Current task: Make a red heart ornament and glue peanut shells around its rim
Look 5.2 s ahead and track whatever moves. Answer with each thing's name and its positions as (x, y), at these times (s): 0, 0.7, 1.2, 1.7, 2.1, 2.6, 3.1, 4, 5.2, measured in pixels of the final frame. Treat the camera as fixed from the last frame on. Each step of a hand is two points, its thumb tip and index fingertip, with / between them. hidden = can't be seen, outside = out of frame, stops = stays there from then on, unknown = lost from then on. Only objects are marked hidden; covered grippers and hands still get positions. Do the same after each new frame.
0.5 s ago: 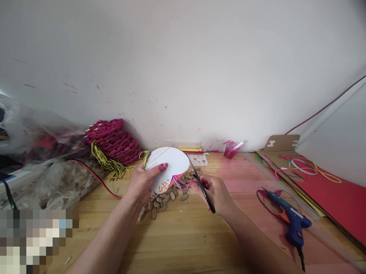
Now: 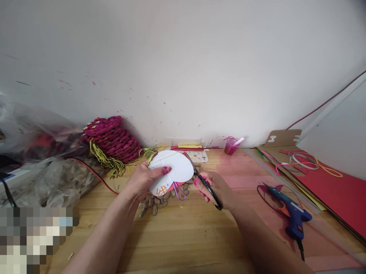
red heart ornament with white back: (171, 170) (171, 172) (170, 172) (179, 173) (180, 161) (161, 153) (168, 162) stops
black scissors: (205, 185) (205, 185) (204, 185) (206, 173) (208, 169) (200, 192) (201, 198) stops
left hand: (173, 170)/(165, 161) (172, 170)/(163, 161) (172, 171)/(163, 163) (176, 167)/(173, 159) (175, 165)/(173, 159) (156, 156)/(153, 151) (164, 163)/(161, 158) stops
right hand: (192, 183)/(204, 189) (191, 184)/(207, 190) (191, 186)/(206, 189) (192, 178)/(199, 182) (195, 170)/(199, 177) (191, 199)/(206, 197) (190, 203)/(205, 199) (190, 203)/(205, 199) (188, 201)/(204, 199)

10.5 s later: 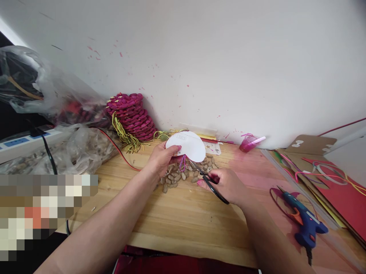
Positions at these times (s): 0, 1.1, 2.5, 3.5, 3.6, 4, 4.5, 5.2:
red heart ornament with white back: (186, 146) (188, 148) (187, 145) (187, 148) (187, 148) (187, 148) (192, 145) (220, 147)
black scissors: (209, 182) (205, 181) (204, 181) (203, 181) (203, 181) (204, 182) (224, 166) (259, 152)
left hand: (183, 148)/(180, 143) (183, 149)/(183, 145) (184, 147)/(182, 141) (186, 148)/(183, 143) (186, 148)/(183, 143) (184, 148)/(183, 144) (187, 147)/(184, 143) (197, 153)/(202, 158)
right hand: (200, 183)/(215, 187) (198, 181)/(213, 186) (196, 180)/(212, 187) (195, 180)/(211, 189) (195, 180)/(212, 189) (195, 182)/(211, 189) (213, 160)/(224, 173) (235, 152)/(238, 152)

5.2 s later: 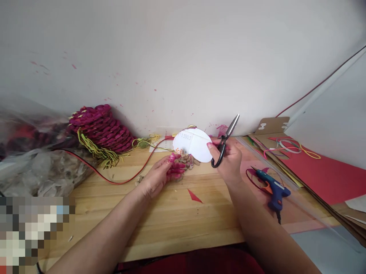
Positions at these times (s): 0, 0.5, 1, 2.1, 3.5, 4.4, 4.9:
red heart ornament with white back: (193, 144) (176, 160) (169, 147) (170, 150) (205, 216) (204, 206) (203, 206)
black scissors: (224, 142) (201, 161) (198, 174) (210, 156) (222, 163) stops
left hand: (173, 153)/(181, 157) (162, 154)/(161, 143) (156, 148)/(153, 138) (158, 150)/(155, 137) (171, 160)/(170, 166) (162, 163)/(165, 164) (165, 165)/(167, 165)
right hand: (206, 145)/(210, 145) (190, 167)/(194, 163) (190, 186)/(197, 184) (199, 160)/(205, 165) (209, 187)/(208, 192) (215, 190)/(214, 182) (220, 207)/(218, 199)

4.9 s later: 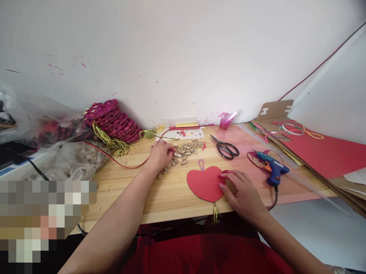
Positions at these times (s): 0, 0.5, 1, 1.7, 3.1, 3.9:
left hand: (171, 151)/(173, 152) (176, 144)/(177, 145) (201, 148)/(206, 148) (160, 178)/(157, 164) (170, 161)/(169, 156) (177, 176)/(181, 174)
right hand: (222, 183)/(220, 177) (223, 184)/(220, 179) (223, 186)/(220, 179) (222, 185)/(219, 178) (261, 178)/(256, 183) (281, 177)/(284, 181)

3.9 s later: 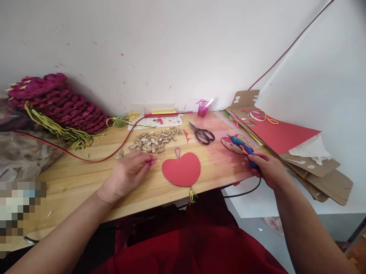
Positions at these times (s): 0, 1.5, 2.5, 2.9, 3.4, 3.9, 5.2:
blue hot glue gun: (245, 149) (204, 137) (203, 140) (199, 139) (198, 139) stops
peanut shell: hidden hidden (169, 152) (169, 152) (176, 156) stops
left hand: (152, 163)/(157, 161) (167, 140)/(172, 139) (165, 152)/(169, 151) (166, 152)/(171, 151) (171, 157)/(176, 155) (169, 157)/(174, 155) (174, 155)/(175, 157)
right hand: (247, 155)/(249, 158) (198, 150)/(198, 151) (194, 152)/(197, 151) (191, 151)/(194, 150) stops

